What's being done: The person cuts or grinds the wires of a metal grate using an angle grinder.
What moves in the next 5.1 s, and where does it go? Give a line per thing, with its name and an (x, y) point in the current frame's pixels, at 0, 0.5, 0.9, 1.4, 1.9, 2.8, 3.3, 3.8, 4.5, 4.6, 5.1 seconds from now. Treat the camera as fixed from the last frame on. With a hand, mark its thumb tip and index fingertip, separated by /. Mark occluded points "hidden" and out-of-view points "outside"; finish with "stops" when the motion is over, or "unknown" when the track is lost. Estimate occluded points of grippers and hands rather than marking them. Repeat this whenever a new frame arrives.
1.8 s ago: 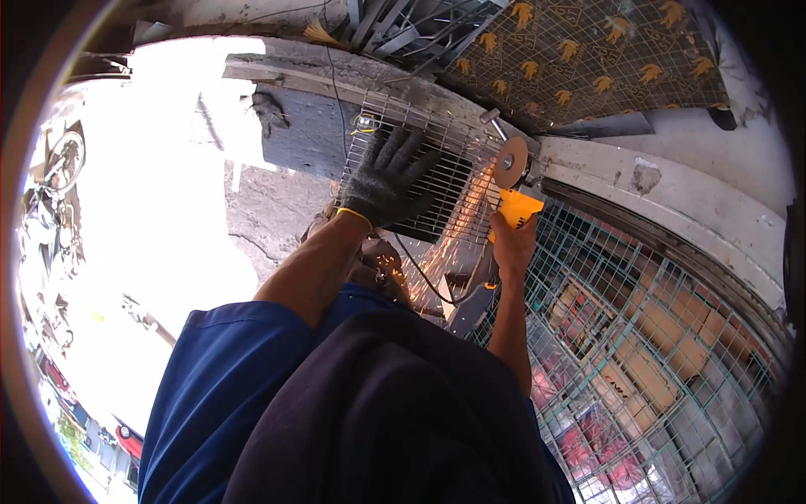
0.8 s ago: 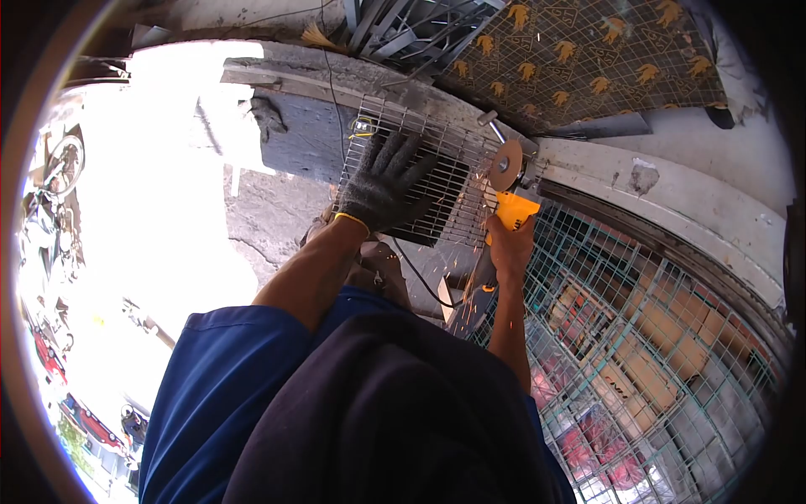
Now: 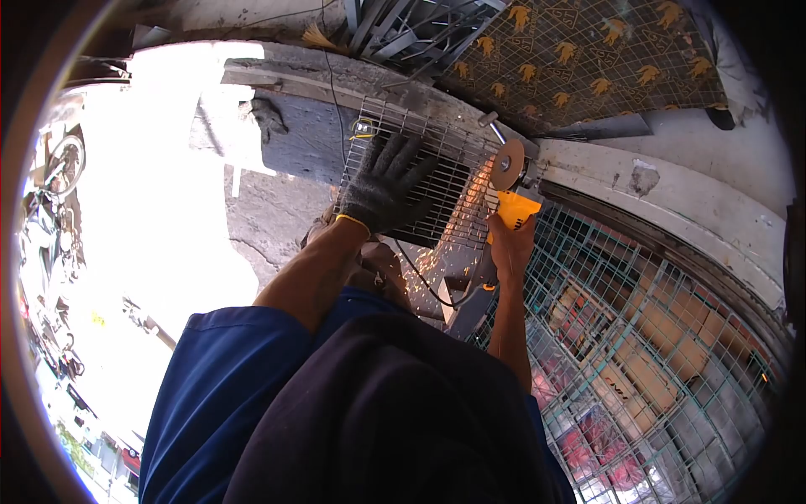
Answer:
yellow angle grinder: (513, 210) (512, 208) (515, 205) (516, 205) (517, 203) (542, 259) (545, 292) (525, 308) (531, 318) (529, 321) (521, 336)
metal wire grate: (421, 173) (419, 172) (418, 172) (419, 170) (415, 171) (410, 184) (417, 207) (417, 207) (442, 176) (446, 170) (431, 174)
left hand: (426, 204)/(435, 160) (426, 204)/(434, 160) (426, 204)/(434, 160) (426, 203)/(433, 160) (427, 202)/(434, 160) (428, 205)/(437, 160) (431, 340)/(457, 306) (363, 226)/(353, 199) (360, 161)/(369, 147) (363, 153)/(376, 136) (401, 96)/(414, 96)
right hand: (492, 215)/(511, 212) (492, 215)/(510, 212) (492, 212)/(511, 209) (493, 212)/(511, 211) (496, 212)/(514, 207) (525, 258)/(530, 253) (536, 296)/(529, 280) (521, 312)/(513, 297) (523, 321)/(514, 307) (521, 325)/(513, 311) (511, 337)/(507, 325)

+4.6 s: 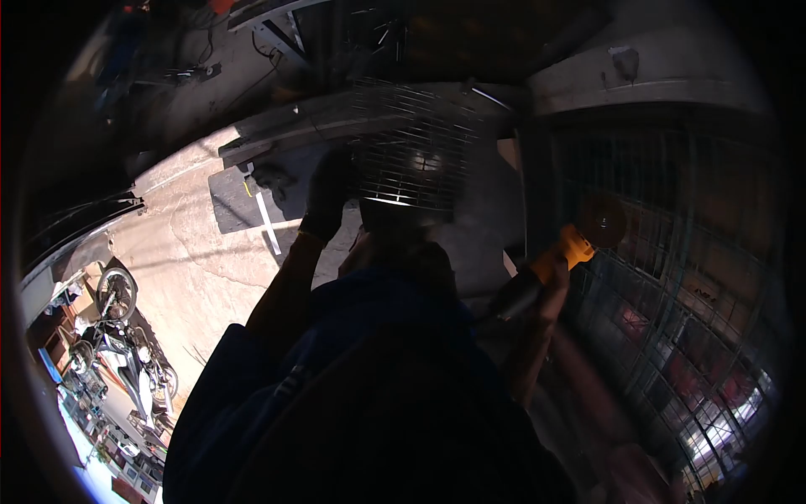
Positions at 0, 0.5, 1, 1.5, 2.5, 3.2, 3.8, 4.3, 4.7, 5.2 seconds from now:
yellow angle grinder: (568, 251) (567, 269) (564, 280) (564, 276) (566, 268) (565, 275) (547, 266) (508, 263) (497, 268) (492, 269)
metal wire grate: (411, 146) (405, 156) (405, 170) (408, 166) (411, 162) (412, 166) (422, 173) (422, 167) stops
left hand: (343, 168)/(347, 149) (349, 109)/(362, 102) (376, 100)/(397, 98) (361, 114)/(338, 105) (358, 168)/(363, 152) (372, 121)/(389, 116) (399, 121)/(395, 101) (428, 171)/(413, 140) stops
right hand: (560, 257)/(550, 248) (555, 274)/(550, 264) (551, 282)/(550, 276) (553, 277)/(548, 274) (555, 270)/(551, 263) (554, 277)/(552, 271) (524, 269)/(535, 261) (489, 272)/(501, 266) (478, 276)/(497, 267) (472, 276)/(489, 265)

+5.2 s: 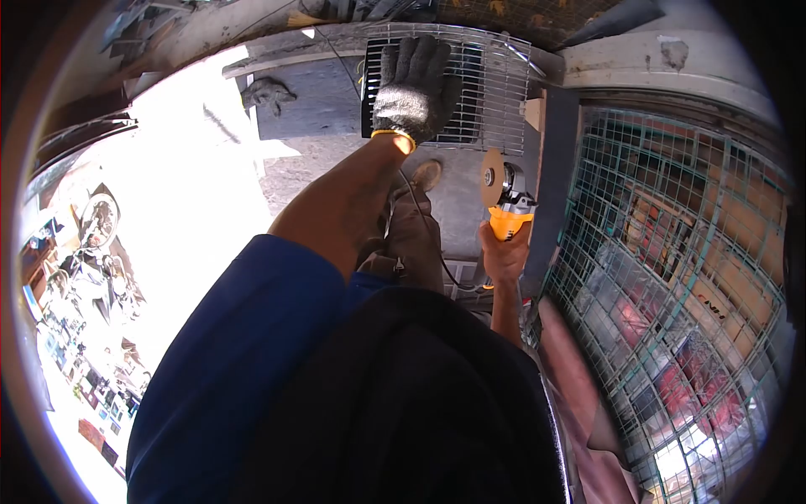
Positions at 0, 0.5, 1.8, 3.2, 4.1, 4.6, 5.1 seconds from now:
yellow angle grinder: (508, 220) (505, 219) (510, 216) (511, 214) (513, 213) (514, 209) (517, 200)
right hand: (483, 224)/(505, 216) (481, 223)/(503, 215) (485, 217)/(507, 209) (487, 215)/(509, 206) (490, 214)/(514, 205) (490, 213)/(513, 203) (492, 203)/(517, 193)

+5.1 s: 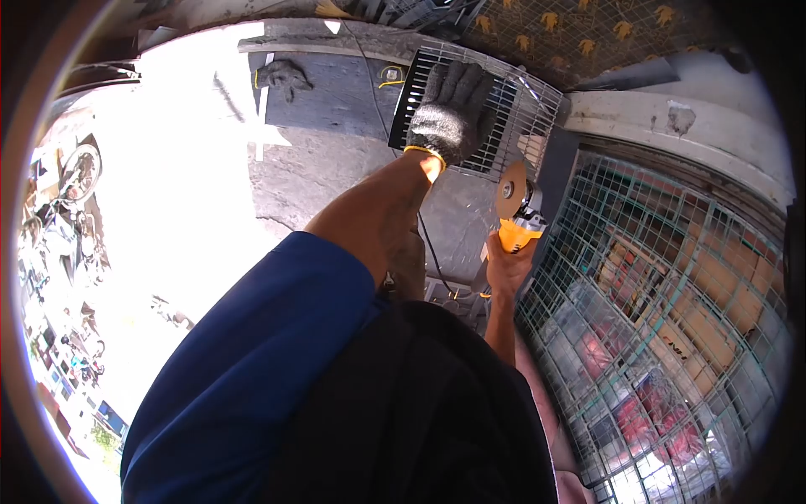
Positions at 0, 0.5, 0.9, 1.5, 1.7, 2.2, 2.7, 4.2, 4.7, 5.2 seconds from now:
yellow angle grinder: (518, 232) (517, 235) (518, 236) (522, 230) (522, 231) (520, 232) (524, 227) (527, 222) stops

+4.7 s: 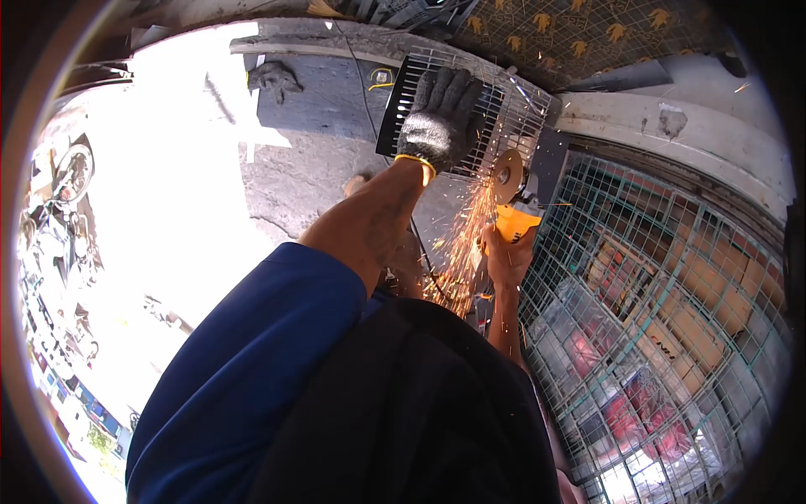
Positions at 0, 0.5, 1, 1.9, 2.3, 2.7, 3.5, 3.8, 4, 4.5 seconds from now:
yellow angle grinder: (515, 222) (514, 221) (514, 221) (516, 220) (519, 215) (519, 214) (522, 210) stops
right hand: (490, 227)/(511, 221) (492, 226)/(514, 218) (492, 226)/(513, 221) (492, 226)/(512, 219) (496, 223)/(517, 215) (497, 221)/(516, 214) (498, 215)/(517, 211) (496, 220)/(518, 216) (498, 217)/(519, 212) (501, 212)/(519, 204)

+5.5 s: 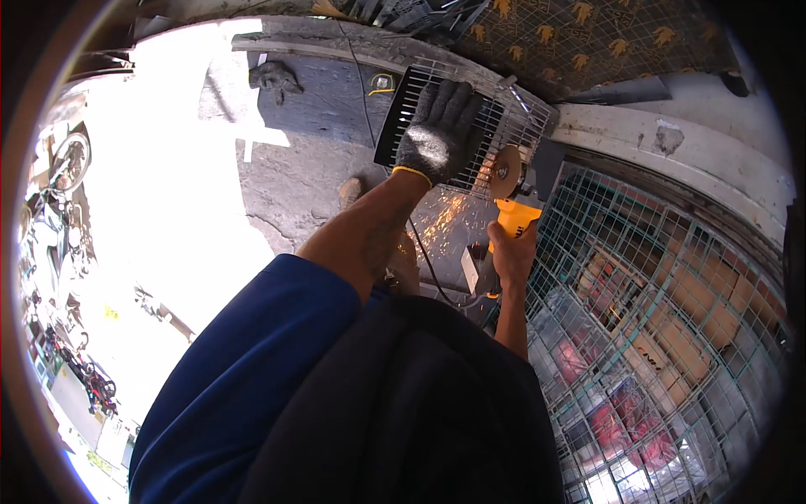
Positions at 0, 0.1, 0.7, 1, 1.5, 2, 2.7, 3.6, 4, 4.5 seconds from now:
yellow angle grinder: (515, 217) (514, 217) (519, 213) (518, 211) (521, 206) (519, 207) (521, 205) (523, 199) stops
right hand: (492, 223)/(513, 219) (492, 223)/(512, 219) (495, 221)/(514, 215) (495, 220)/(514, 215) (498, 215)/(518, 209) (496, 216)/(514, 212) (496, 212)/(515, 208) (499, 208)/(521, 202) stops

